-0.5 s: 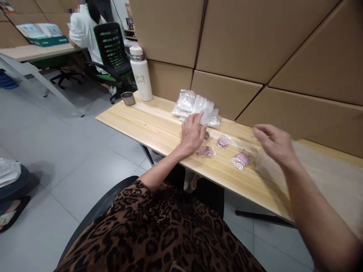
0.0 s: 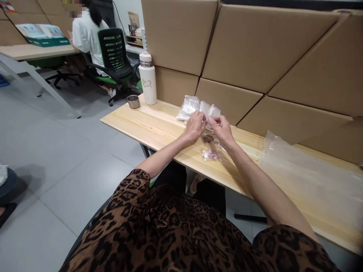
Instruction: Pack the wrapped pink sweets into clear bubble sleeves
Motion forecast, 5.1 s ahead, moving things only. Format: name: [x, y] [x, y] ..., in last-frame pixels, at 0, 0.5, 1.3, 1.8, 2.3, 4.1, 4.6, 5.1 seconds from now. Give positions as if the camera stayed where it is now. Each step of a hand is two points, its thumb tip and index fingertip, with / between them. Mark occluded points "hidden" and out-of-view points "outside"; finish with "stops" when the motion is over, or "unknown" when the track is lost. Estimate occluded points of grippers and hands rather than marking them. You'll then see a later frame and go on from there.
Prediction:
clear bubble sleeve: [209, 113] [254, 116] hidden hidden [309, 176] [316, 182] [316, 182] hidden
clear bubble sleeve: [191, 105] [191, 105] [191, 105] [191, 105] [191, 105] [266, 98] [295, 145] [315, 178]
wrapped pink sweet: hidden hidden hidden hidden hidden [215, 130] [209, 136] [209, 136]
left hand: [205, 121]/[206, 121] [241, 132]/[238, 124] [213, 135]/[209, 115] [210, 138]/[212, 115] [223, 145]/[222, 138] [206, 143]/[210, 127] [202, 144]/[208, 130] [203, 143]/[207, 131]

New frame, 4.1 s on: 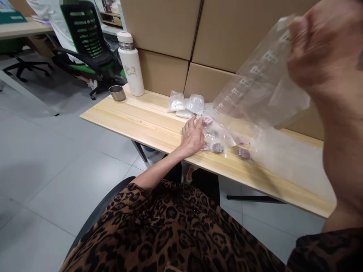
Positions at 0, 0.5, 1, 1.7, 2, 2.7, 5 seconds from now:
clear bubble sleeve: [260, 83] [283, 131] [297, 159] [288, 156] [288, 156] [288, 156] hidden
clear bubble sleeve: [196, 104] [196, 104] [196, 104] [194, 105] [194, 103] [209, 102] [287, 157]
wrapped pink sweet: [208, 121] [201, 129] stops
left hand: [199, 134]/[202, 118] [195, 136]/[200, 121] [196, 134]/[200, 122] [177, 108]/[177, 99] [177, 109]/[179, 101] [206, 112]/[205, 116] [194, 126]/[188, 112]

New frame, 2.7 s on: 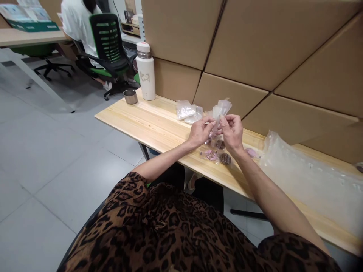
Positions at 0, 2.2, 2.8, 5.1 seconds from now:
clear bubble sleeve: [220, 112] [302, 175] [309, 176] hidden
left hand: [215, 121]/[214, 124] [203, 134]/[197, 119] unknown
right hand: [221, 118]/[223, 119] [307, 166]/[320, 175] [232, 130]/[230, 131] unknown

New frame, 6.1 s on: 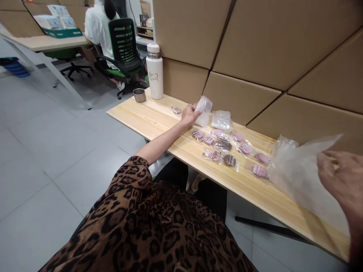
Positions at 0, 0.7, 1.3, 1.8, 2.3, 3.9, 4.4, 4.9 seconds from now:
clear bubble sleeve: [204, 110] [212, 107] [217, 116] [214, 119] [235, 90] hidden hidden [318, 176]
left hand: [201, 111]/[197, 110] [208, 117]/[216, 109] [215, 122]/[211, 122] [214, 127]/[211, 128] [204, 129]/[197, 120] [205, 111]/[198, 103] [178, 122]/[169, 109] [195, 133]/[191, 121]

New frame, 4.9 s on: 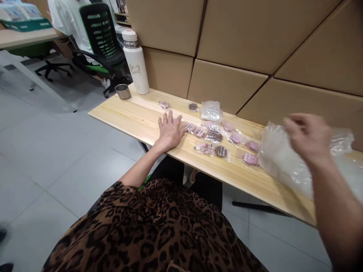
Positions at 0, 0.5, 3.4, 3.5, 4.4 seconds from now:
clear bubble sleeve: [212, 111] [213, 109] hidden [279, 149] [331, 168]
wrapped pink sweet: [201, 132] [201, 132] [201, 132] [201, 132] [228, 144]
wrapped pink sweet: [191, 128] [191, 128] [191, 128] [191, 128] [216, 140]
wrapped brown sweet: hidden hidden [192, 105] [192, 105] [223, 112]
wrapped brown sweet: hidden hidden [198, 118] [198, 118] [234, 120]
left hand: [185, 127]/[180, 115] [206, 110]/[206, 113] [170, 112]/[158, 99] [171, 110]/[160, 99] [236, 122]/[227, 113]
right hand: [270, 116]/[269, 118] [211, 111]/[215, 112] unknown

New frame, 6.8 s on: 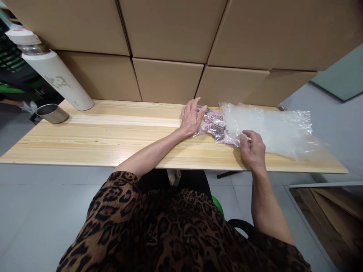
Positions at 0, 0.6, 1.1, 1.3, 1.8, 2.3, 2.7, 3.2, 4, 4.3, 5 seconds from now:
clear bubble sleeve: [267, 128] [268, 131] [255, 141] [206, 147] [145, 143] [145, 143] [157, 143] stops
bunch of wrapped pink sweets: [211, 122] [212, 124] [198, 125] [198, 125] [198, 125] [198, 125] [214, 118] [177, 111] [182, 118] [181, 117] [188, 118]
left hand: [206, 105]/[201, 97] [208, 103]/[203, 93] [216, 140]/[212, 126] [166, 143]/[170, 134] [94, 153]/[87, 141] [164, 162]/[160, 146] [181, 150]/[177, 137] [180, 103]/[182, 106] [182, 113]/[181, 112] [179, 112]/[179, 112] [191, 114]/[187, 115]
right hand: [241, 136]/[241, 133] [246, 143]/[242, 139] [202, 156]/[197, 145] [177, 171]/[171, 160] [202, 136]/[198, 127] [199, 137]/[192, 134] [213, 117]/[216, 111] [203, 113]/[195, 107] [189, 126]/[183, 116] [190, 121]/[186, 109] [188, 123]/[189, 119]

